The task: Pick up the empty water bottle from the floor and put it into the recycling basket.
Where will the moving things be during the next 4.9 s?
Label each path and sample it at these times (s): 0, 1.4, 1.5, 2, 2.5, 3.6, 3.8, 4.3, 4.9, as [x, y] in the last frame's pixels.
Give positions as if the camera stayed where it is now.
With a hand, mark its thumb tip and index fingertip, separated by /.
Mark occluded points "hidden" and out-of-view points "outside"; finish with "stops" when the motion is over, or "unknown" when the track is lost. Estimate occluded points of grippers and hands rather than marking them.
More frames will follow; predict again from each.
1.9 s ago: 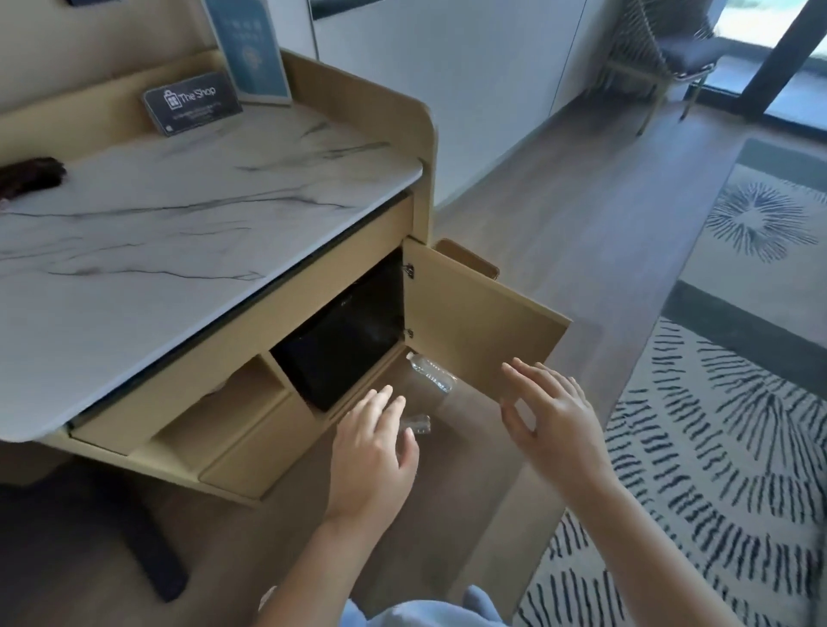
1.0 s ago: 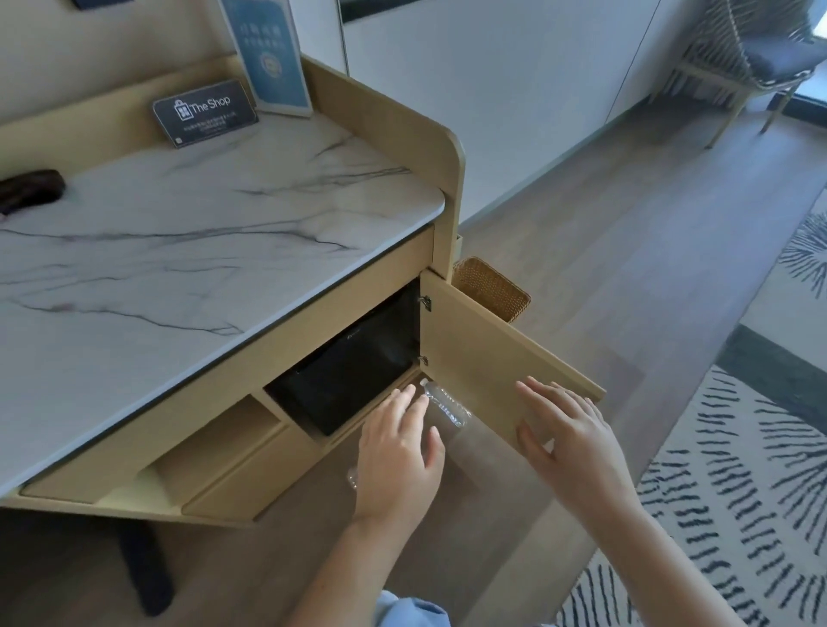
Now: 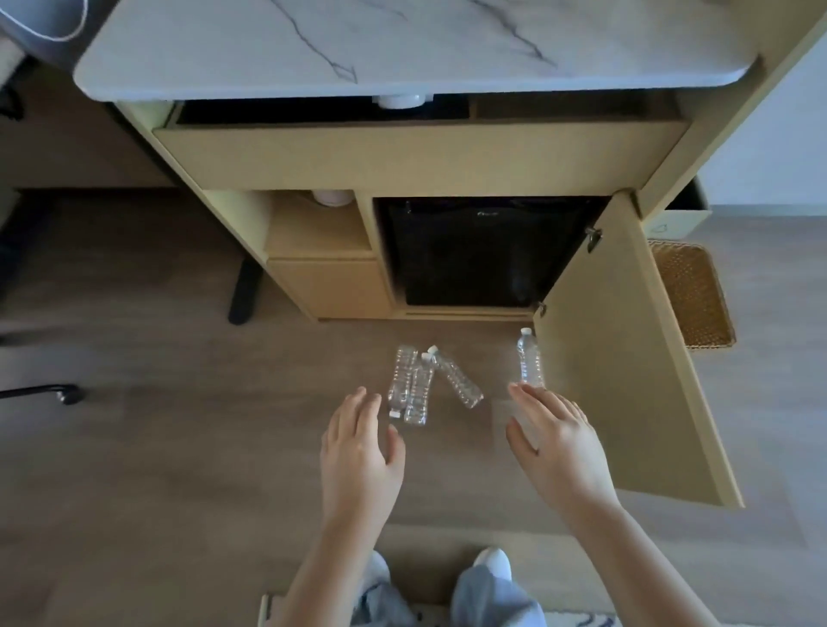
empty clear plastic water bottle: [402, 380] [402, 380] [403, 383] [405, 392] [385, 408] [314, 426] [287, 489] hidden hidden
empty clear plastic water bottle: [420, 388] [420, 388] [419, 389] [421, 399] [433, 399] [459, 374] [466, 411] [462, 483] hidden
left hand: [387, 425]/[377, 402] [400, 403]/[387, 390] [404, 401]/[389, 386] [405, 414]/[388, 398] [397, 432]/[371, 421] [364, 469]/[321, 435] [366, 510]/[314, 456] [265, 534]/[238, 406] outside/[675, 402]
right hand: [515, 415]/[512, 390] [412, 411]/[428, 392] [410, 411]/[427, 392] [412, 422]/[426, 403] [425, 433]/[440, 407] [462, 483]/[499, 396] [477, 546]/[515, 430] outside/[564, 503] unknown

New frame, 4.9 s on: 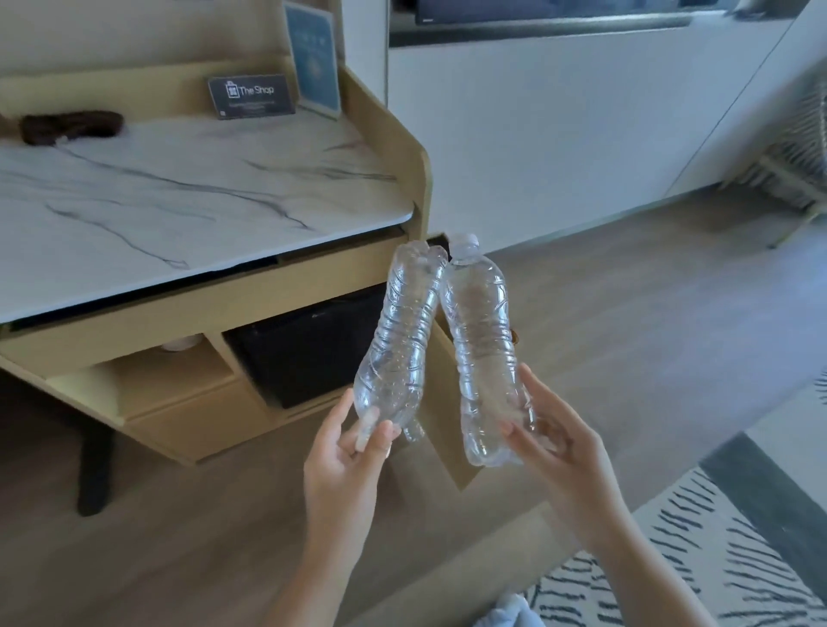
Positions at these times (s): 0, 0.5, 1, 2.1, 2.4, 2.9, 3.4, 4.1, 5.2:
empty clear plastic water bottle: [401, 339] [617, 287] [609, 221] [478, 206] [465, 249] [453, 313] [456, 333] [465, 336] [465, 336]
empty clear plastic water bottle: [483, 352] [746, 315] [705, 234] [520, 215] [492, 265] [478, 317] [475, 333] stops
left hand: [399, 419]/[356, 381] [625, 338]/[587, 318] [605, 251]/[585, 238] [489, 223]/[472, 224] [474, 265]/[459, 265] [460, 327]/[449, 328] [466, 348]/[454, 347] [469, 348]/[458, 350] [483, 234]/[474, 238]
right hand: [501, 430]/[517, 368] [769, 363]/[767, 327] [710, 265]/[728, 239] [534, 221]/[531, 218] [503, 271]/[501, 267] [483, 321]/[485, 318] [478, 341]/[482, 337] [482, 338]/[484, 333] [500, 219]/[495, 224]

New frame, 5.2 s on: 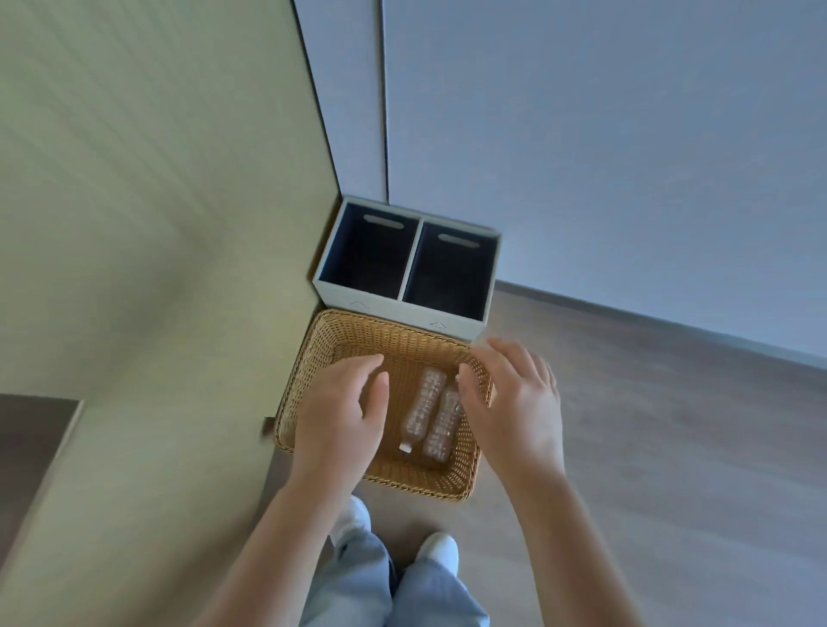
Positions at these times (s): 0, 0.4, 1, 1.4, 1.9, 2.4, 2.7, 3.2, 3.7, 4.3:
left hand: [383, 373]/[381, 356] [338, 502]/[334, 440] unknown
right hand: [469, 363]/[471, 352] [484, 505]/[484, 439] unknown

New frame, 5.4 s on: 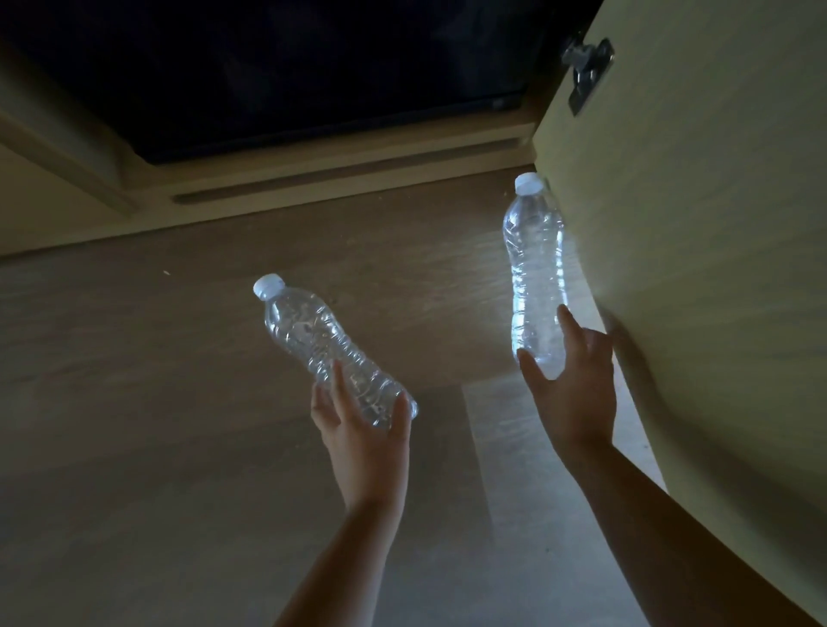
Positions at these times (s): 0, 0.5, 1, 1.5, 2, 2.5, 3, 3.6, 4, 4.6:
empty clear plastic water bottle: [536, 274] [486, 317] [495, 237] hidden hidden hidden hidden hidden hidden hidden
left hand: [404, 395]/[336, 354] [406, 414]/[331, 357] unknown
right hand: [520, 349]/[563, 306] [479, 391]/[520, 339] unknown

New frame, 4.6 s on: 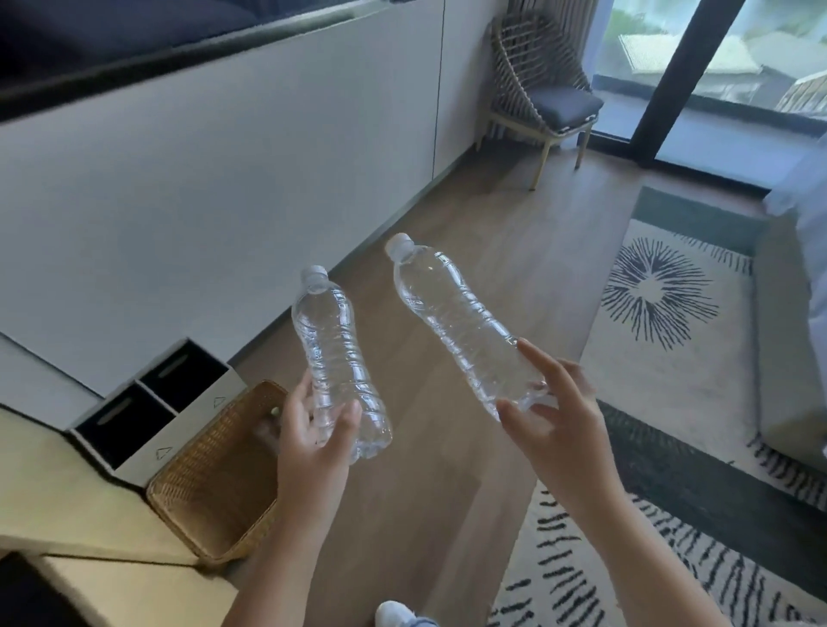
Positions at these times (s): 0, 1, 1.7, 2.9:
empty clear plastic water bottle: [340, 365] [124, 329] [191, 435] [241, 486]
empty clear plastic water bottle: [464, 330] [175, 274] [236, 405] [255, 465]
left hand: [362, 408]/[329, 367] [156, 329]/[111, 341] [207, 433]/[186, 446] [259, 488]/[239, 494]
right hand: [489, 405]/[511, 345] [219, 290]/[199, 261] [250, 411]/[251, 399] [267, 480]/[272, 465]

